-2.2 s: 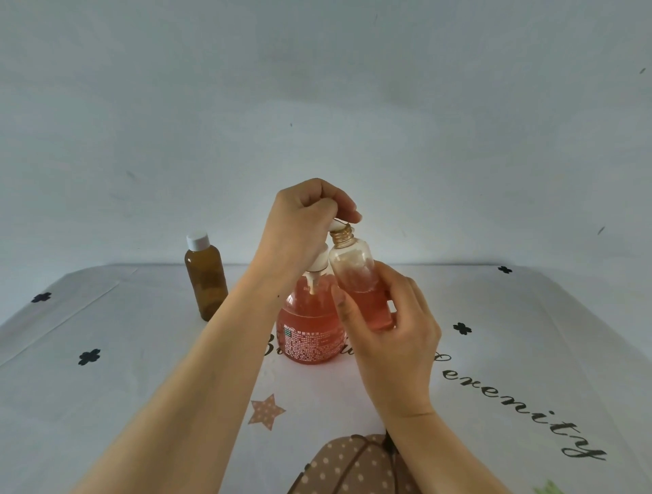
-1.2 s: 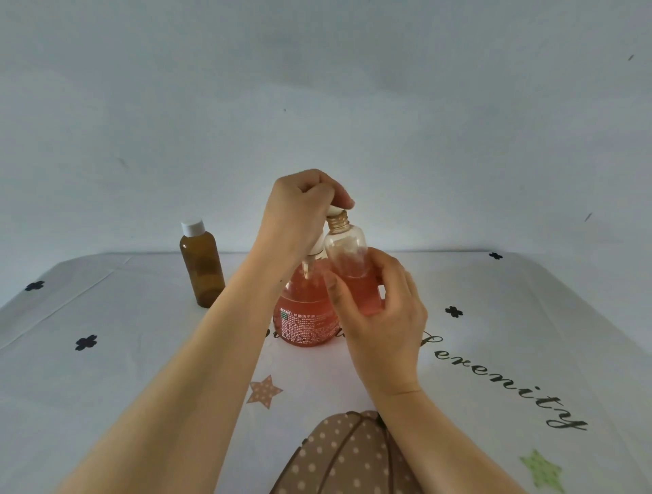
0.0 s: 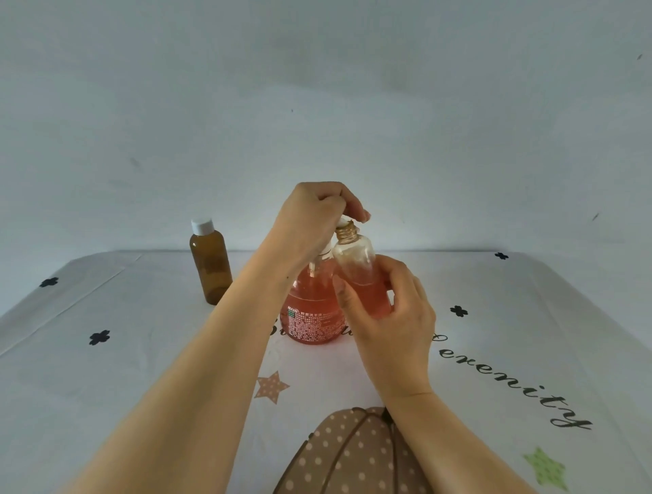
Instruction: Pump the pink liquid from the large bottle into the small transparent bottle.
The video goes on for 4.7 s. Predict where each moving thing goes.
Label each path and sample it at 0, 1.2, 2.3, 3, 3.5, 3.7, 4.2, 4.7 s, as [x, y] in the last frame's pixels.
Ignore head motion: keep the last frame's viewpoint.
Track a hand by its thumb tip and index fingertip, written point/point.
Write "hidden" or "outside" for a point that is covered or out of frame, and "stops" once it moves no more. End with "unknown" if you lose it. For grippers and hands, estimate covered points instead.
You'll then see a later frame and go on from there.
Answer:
left hand: [330, 212]/[367, 223] [327, 200]/[349, 196] [329, 185]/[344, 189] [327, 198]/[346, 192] [334, 208]/[350, 209] [335, 192]/[339, 193] [327, 181]/[342, 187] [323, 203]/[345, 196]
right hand: [340, 276]/[363, 260] [338, 267]/[365, 245] [333, 265]/[358, 248] [339, 265]/[363, 240] [340, 274]/[363, 246] [334, 265]/[362, 238] stops

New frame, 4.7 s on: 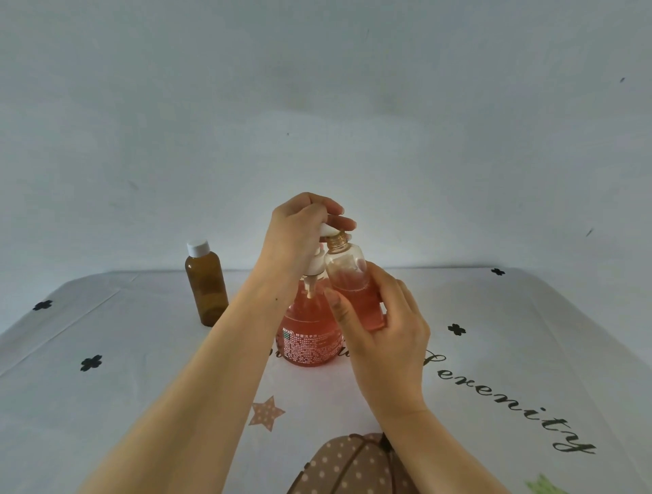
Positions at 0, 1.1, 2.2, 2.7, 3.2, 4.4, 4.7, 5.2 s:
left hand: [318, 224]/[340, 217] [321, 214]/[340, 212] [322, 231]/[352, 243] [325, 213]/[347, 214] [323, 218]/[346, 216] [332, 211]/[336, 197] [329, 207]/[343, 201] [328, 205]/[342, 206]

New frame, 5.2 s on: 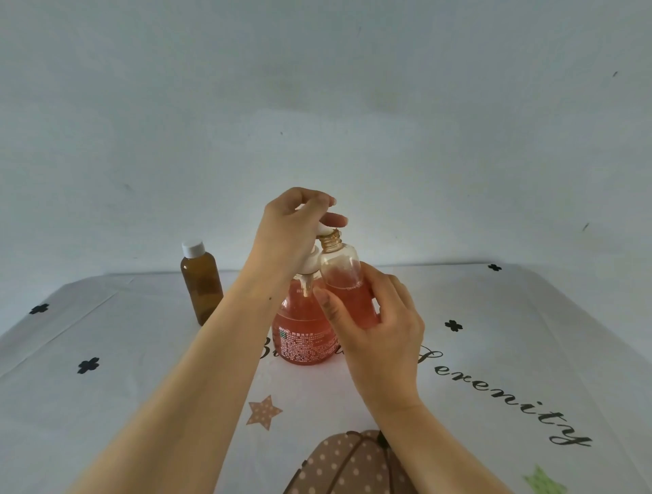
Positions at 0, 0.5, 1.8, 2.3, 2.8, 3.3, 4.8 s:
left hand: [322, 203]/[337, 205] [319, 232]/[352, 233] [311, 214]/[336, 203] [312, 226]/[349, 228] [318, 202]/[334, 206] [313, 208]/[333, 201] [319, 209]/[337, 207]

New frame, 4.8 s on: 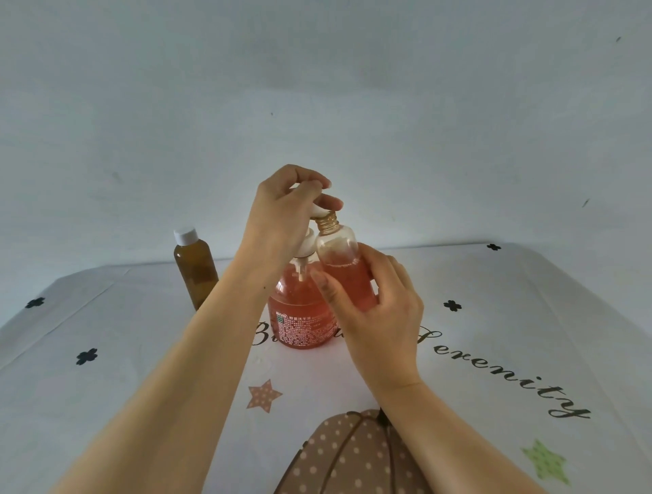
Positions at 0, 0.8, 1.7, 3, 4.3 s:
left hand: [313, 190]/[331, 188] [307, 200]/[329, 185] [313, 194]/[335, 187] [310, 209]/[347, 200] [312, 186]/[333, 182]

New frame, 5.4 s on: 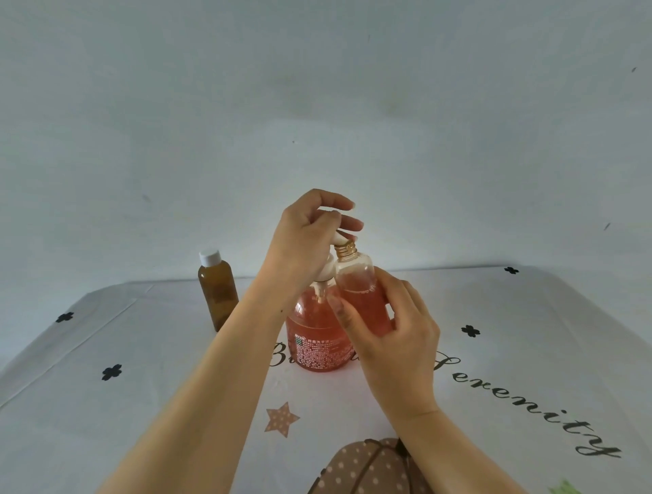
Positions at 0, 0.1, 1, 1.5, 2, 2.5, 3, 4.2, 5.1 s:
left hand: [329, 218]/[351, 207] [329, 218]/[353, 208] [327, 226]/[359, 220] [330, 232]/[364, 235] [329, 221]/[354, 215] [328, 224]/[354, 218] [326, 229]/[358, 217] [330, 217]/[351, 213] [330, 233]/[363, 242]

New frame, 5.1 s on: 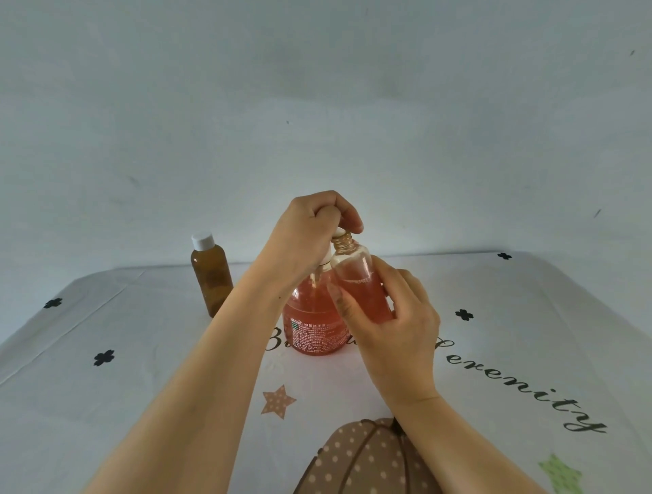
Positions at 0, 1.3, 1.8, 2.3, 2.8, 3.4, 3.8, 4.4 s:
left hand: [326, 216]/[360, 226] [327, 211]/[357, 209] [329, 216]/[366, 222] [328, 197]/[349, 200] [326, 196]/[346, 195] [325, 219]/[362, 220] [323, 211]/[354, 213] [320, 158]/[341, 188]

